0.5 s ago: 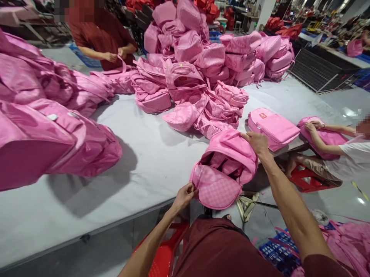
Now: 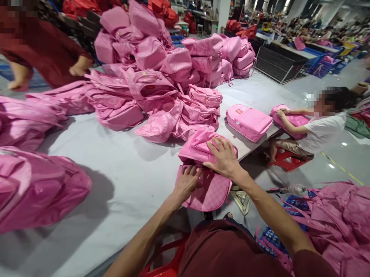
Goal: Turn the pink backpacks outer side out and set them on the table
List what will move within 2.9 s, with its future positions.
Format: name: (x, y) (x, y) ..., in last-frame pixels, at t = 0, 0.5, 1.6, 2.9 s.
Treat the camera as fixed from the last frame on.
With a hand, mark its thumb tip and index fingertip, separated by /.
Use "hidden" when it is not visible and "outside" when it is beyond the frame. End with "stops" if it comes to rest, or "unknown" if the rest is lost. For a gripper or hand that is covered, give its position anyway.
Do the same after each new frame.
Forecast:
pink backpack: (206, 169) (227, 176) (291, 188) (288, 184)
left hand: (200, 185)/(200, 171) (225, 205)/(228, 205) (302, 171)/(292, 172) (284, 161)/(274, 163)
right hand: (204, 162)/(207, 143) (253, 169)/(251, 163) (305, 176)/(309, 189) (318, 186)/(308, 199)

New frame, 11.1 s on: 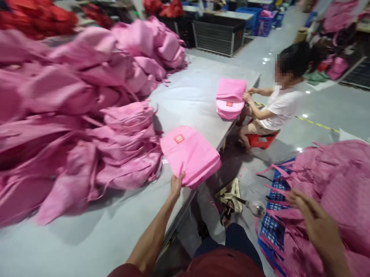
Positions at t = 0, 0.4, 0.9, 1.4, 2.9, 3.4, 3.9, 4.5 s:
pink backpack: (190, 155) (141, 217) (99, 264) (112, 239) (119, 238) (117, 245) outside outside
left hand: (185, 170)/(183, 172) (164, 224)/(160, 221) (146, 257)/(143, 247) (149, 244)/(151, 225) (151, 236)/(142, 227) (117, 241)/(127, 233) (163, 248)/(164, 245) (205, 261)/(211, 258)
right hand: (295, 198)/(290, 191) (188, 213)/(191, 208) (132, 226)/(155, 190) (147, 198)/(163, 186) unknown

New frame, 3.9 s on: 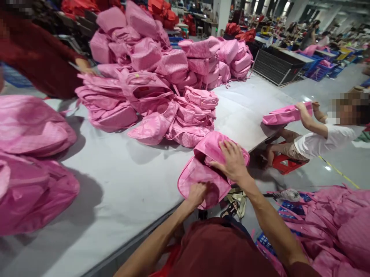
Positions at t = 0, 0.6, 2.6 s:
pink backpack: (212, 169) (251, 194) (283, 199)
left hand: (208, 186)/(208, 185) (236, 208)/(240, 210) (290, 171)/(276, 172)
right hand: (216, 157)/(220, 141) (286, 201)/(280, 194) (322, 207)/(311, 214)

